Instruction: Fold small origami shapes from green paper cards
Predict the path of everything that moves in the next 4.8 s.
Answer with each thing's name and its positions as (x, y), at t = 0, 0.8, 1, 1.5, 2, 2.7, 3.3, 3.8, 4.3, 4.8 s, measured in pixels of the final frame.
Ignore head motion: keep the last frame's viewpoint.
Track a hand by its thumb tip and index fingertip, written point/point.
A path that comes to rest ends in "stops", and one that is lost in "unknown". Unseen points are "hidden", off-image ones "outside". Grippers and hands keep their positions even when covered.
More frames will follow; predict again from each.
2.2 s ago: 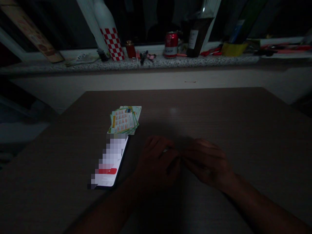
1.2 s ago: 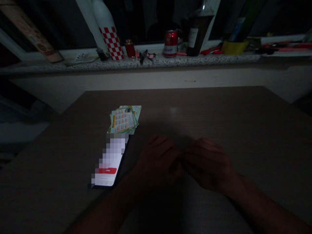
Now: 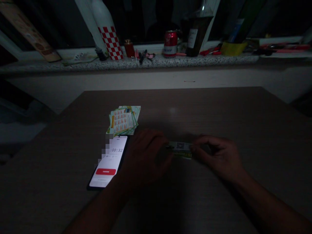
folded green paper card: (179, 150) (178, 158) (177, 158) (177, 155) (177, 149) (179, 150) (178, 152) (180, 152) stops
left hand: (169, 153)/(168, 144) (184, 174)/(180, 150) (181, 169)/(182, 153) (177, 162)/(176, 141) (175, 163)/(179, 160) (168, 160)/(179, 158) (170, 161)/(176, 162) (174, 151)/(172, 153) stops
right hand: (193, 147)/(193, 149) (192, 157)/(185, 146) (189, 159)/(184, 146) (187, 151)/(189, 154) (184, 150)/(179, 145) (183, 155)/(179, 149) (184, 159)/(176, 152) (185, 160)/(176, 148) (183, 157)/(177, 147) (183, 158)/(177, 148)

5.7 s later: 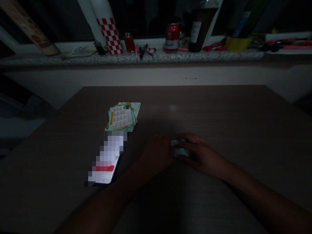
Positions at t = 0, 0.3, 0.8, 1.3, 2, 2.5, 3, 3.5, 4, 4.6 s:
left hand: (173, 147)/(170, 148) (173, 147)/(170, 148) (173, 148)/(170, 148) (173, 148)/(170, 148) (176, 155)/(170, 148) (171, 153)/(169, 149) (163, 151)/(168, 148) (162, 150)/(168, 151) (170, 155)/(174, 151) (174, 152)/(172, 153)
right hand: (181, 158)/(173, 147) (178, 152)/(174, 147) (181, 156)/(174, 149) (180, 158)/(175, 148) (182, 156)/(173, 146) (181, 157)/(173, 148) (182, 157)/(174, 149) (182, 159)/(173, 148) (183, 160)/(174, 151) (185, 153)/(180, 150)

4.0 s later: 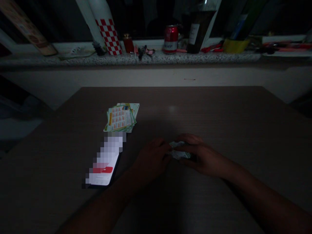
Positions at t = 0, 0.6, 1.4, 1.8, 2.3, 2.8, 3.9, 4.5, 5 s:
left hand: (169, 156)/(173, 152) (173, 153)/(171, 154) (177, 155)/(177, 156) (178, 157)/(178, 158) (168, 151)/(169, 152) (160, 145)/(160, 143) (176, 153)/(177, 154) (177, 153)/(176, 157) (164, 143)/(164, 146)
right hand: (182, 161)/(173, 152) (183, 154)/(178, 151) (185, 158)/(180, 157) (184, 161)/(180, 161) (186, 158)/(183, 158) (194, 151)/(192, 153) (186, 157)/(184, 157) (185, 159)/(183, 162) (188, 160)/(188, 163)

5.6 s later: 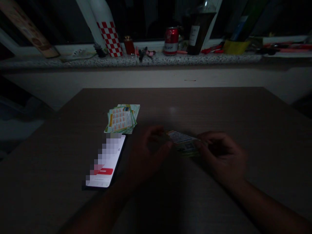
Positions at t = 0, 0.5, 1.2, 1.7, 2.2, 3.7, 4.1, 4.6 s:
folded green paper card: (184, 143) (179, 148) (181, 151) (184, 150) (190, 153) (184, 149) (187, 149) (182, 150)
left hand: (169, 143)/(164, 130) (172, 148)/(171, 145) (177, 154)/(176, 156) (180, 164)/(183, 158) (181, 161)/(184, 160) (173, 148)/(168, 133) (190, 174)/(191, 154) (179, 166)/(185, 162)
right hand: (197, 144)/(201, 142) (187, 147)/(186, 147) (187, 152)/(186, 151) (193, 147)/(193, 149) (190, 153)/(193, 154) (191, 146)/(189, 143) (188, 144)/(183, 140) (189, 149)/(181, 148)

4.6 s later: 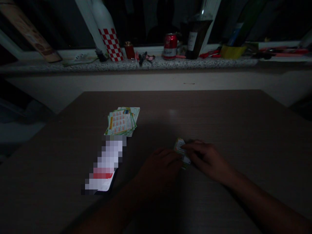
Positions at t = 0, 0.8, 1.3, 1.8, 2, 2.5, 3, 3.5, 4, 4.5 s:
folded green paper card: (182, 153) (181, 162) (183, 161) (182, 161) (182, 160) (183, 161) (182, 160) stops
left hand: (179, 169)/(185, 164) (175, 173)/(183, 170) (176, 171)/(180, 170) (176, 162)/(175, 163) stops
right hand: (188, 152)/(180, 151) (186, 164)/(179, 159) (189, 168)/(178, 158) (189, 168)/(179, 158) (187, 166)/(180, 160) (187, 169)/(180, 160) (187, 168)/(177, 158) (188, 169)/(177, 159) (188, 170)/(179, 164) (185, 167)/(178, 164)

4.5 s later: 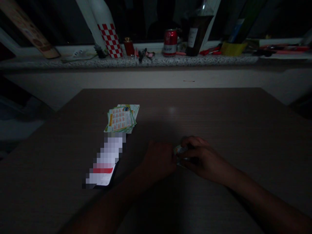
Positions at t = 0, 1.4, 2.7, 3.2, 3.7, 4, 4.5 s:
left hand: (176, 156)/(172, 158) (176, 156)/(172, 158) (170, 159)/(169, 156) (167, 160)/(170, 158) (176, 157)/(175, 157) (178, 157)/(178, 158) (178, 158)/(177, 160)

